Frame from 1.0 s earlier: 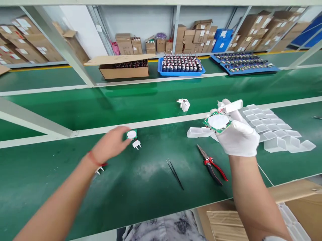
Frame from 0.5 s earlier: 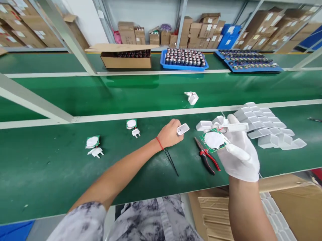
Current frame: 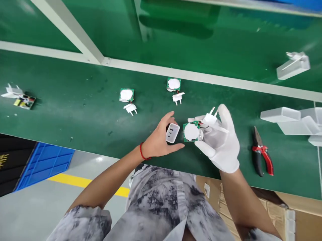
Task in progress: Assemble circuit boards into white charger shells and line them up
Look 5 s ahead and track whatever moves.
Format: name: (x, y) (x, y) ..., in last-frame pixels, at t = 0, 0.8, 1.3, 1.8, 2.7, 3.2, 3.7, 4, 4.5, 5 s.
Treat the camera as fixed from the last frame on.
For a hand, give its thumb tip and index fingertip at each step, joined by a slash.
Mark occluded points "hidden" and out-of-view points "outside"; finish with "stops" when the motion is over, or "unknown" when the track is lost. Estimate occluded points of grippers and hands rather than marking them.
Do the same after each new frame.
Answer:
green circuit board with plug cap: (192, 132) (173, 127) (178, 129) (176, 129) (178, 128) (178, 130) (178, 129) (179, 126) (187, 124) (221, 30)
white charger shell: (173, 133) (165, 127) (165, 124) (164, 124) (167, 124) (169, 123) (168, 125) (171, 126) (185, 122) (219, 41)
left hand: (181, 144)/(175, 115) (177, 139)/(180, 123) (177, 139)/(180, 122) (177, 138)/(180, 122) (182, 126)/(183, 122) (179, 122)/(175, 122) (179, 122)/(174, 123) (177, 130)/(179, 120) (180, 126)/(181, 116) (177, 112)/(179, 109)
right hand: (195, 143)/(221, 103) (178, 141)/(190, 104) (181, 143)/(190, 110) (180, 141)/(183, 112) (176, 127)/(177, 122) (182, 125)/(175, 122) unknown

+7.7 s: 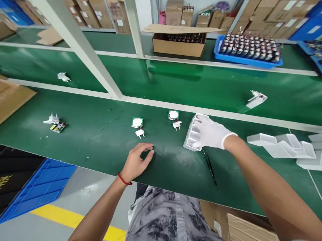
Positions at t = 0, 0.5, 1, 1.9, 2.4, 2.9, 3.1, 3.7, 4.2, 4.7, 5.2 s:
green circuit board with plug cap: (174, 115) (182, 119) (195, 124) (189, 147) (186, 149) (185, 150) (183, 149) (182, 153) (187, 151) (187, 147) (182, 150)
white charger shell: (192, 145) (192, 145) (187, 148) (177, 146) (176, 148) (176, 147) (176, 147) (176, 148) (178, 147) (182, 146) (182, 146)
left hand: (152, 150)/(154, 146) (185, 162)/(185, 148) (185, 152)/(185, 150) (177, 153)/(181, 141) (178, 154)/(181, 142) (177, 154)/(181, 142) (177, 153)/(181, 142) (180, 153)/(181, 141) (177, 155)/(181, 142) (188, 151)/(186, 143) (183, 145)/(172, 141)

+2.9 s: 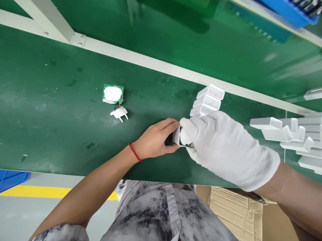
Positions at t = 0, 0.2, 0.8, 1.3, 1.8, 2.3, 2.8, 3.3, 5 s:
green circuit board with plug cap: (186, 137) (184, 137) (181, 141) (186, 136) (189, 133) (185, 137) (183, 137) (183, 137) (256, 23)
white charger shell: (177, 136) (177, 136) (177, 138) (181, 136) (187, 137) (187, 140) (184, 139) (184, 139) (245, 41)
left hand: (176, 143)/(182, 127) (176, 142)/(183, 127) (179, 142)/(184, 126) (176, 143)/(183, 128) (193, 141)/(191, 131) (194, 138)/(172, 129) (187, 135)/(170, 128) (183, 136)/(169, 129) (197, 124)/(202, 120)
right hand: (194, 134)/(190, 131) (202, 131)/(192, 134) (193, 132)/(185, 129) (206, 146)/(207, 138) (190, 151)/(201, 126) (184, 134)/(178, 126) (187, 133)/(180, 124) (185, 135)/(180, 124) (240, 47)/(241, 42)

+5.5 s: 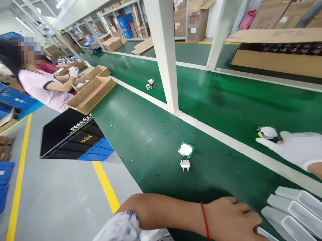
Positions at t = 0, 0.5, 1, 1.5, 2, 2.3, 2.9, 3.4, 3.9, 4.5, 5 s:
green circuit board with plug cap: (243, 141) (305, 162) outside outside outside outside outside outside outside stops
white charger shell: (267, 234) (250, 235) outside outside outside outside outside (252, 240) (249, 237) stops
left hand: (267, 240)/(253, 234) outside/(239, 235) outside/(266, 239) outside/(258, 229) outside/(260, 233) outside/(261, 231) outside/(265, 238) stops

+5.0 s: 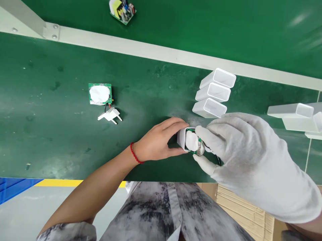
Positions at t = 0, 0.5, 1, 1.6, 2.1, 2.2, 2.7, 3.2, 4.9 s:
green circuit board with plug cap: (193, 141) (190, 142) (187, 141) (211, 155) (203, 149) (201, 147) (203, 144) (207, 152) outside
white charger shell: (182, 139) (182, 139) (185, 140) (200, 153) (196, 144) (196, 143) (197, 140) (199, 144) outside
white charger shell: (210, 108) (210, 108) (210, 108) (210, 108) (210, 108) (210, 108) (210, 108) (210, 108) (193, 129)
left hand: (187, 150)/(192, 128) (187, 151)/(191, 129) (185, 150)/(190, 128) (210, 144)/(196, 131) (193, 144)/(188, 134) (190, 145)/(187, 136) (187, 143)/(183, 133) (186, 142)/(181, 132) (190, 138)/(194, 109)
right hand: (207, 142)/(204, 143) (202, 142)/(203, 143) (202, 145)/(209, 119) (188, 146)/(190, 126) (191, 135)/(187, 121) (194, 136)/(189, 122) (193, 129)/(187, 119) (192, 134)/(193, 113) unknown

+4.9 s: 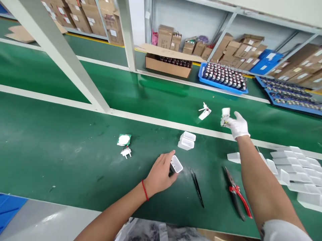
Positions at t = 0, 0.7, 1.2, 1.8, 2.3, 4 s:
green circuit board with plug cap: hidden (180, 175) (172, 169) stops
white charger shell: (176, 165) (171, 170) (169, 171) stops
left hand: (175, 173)/(175, 152) (170, 179)/(174, 163) (169, 177)/(174, 163) stops

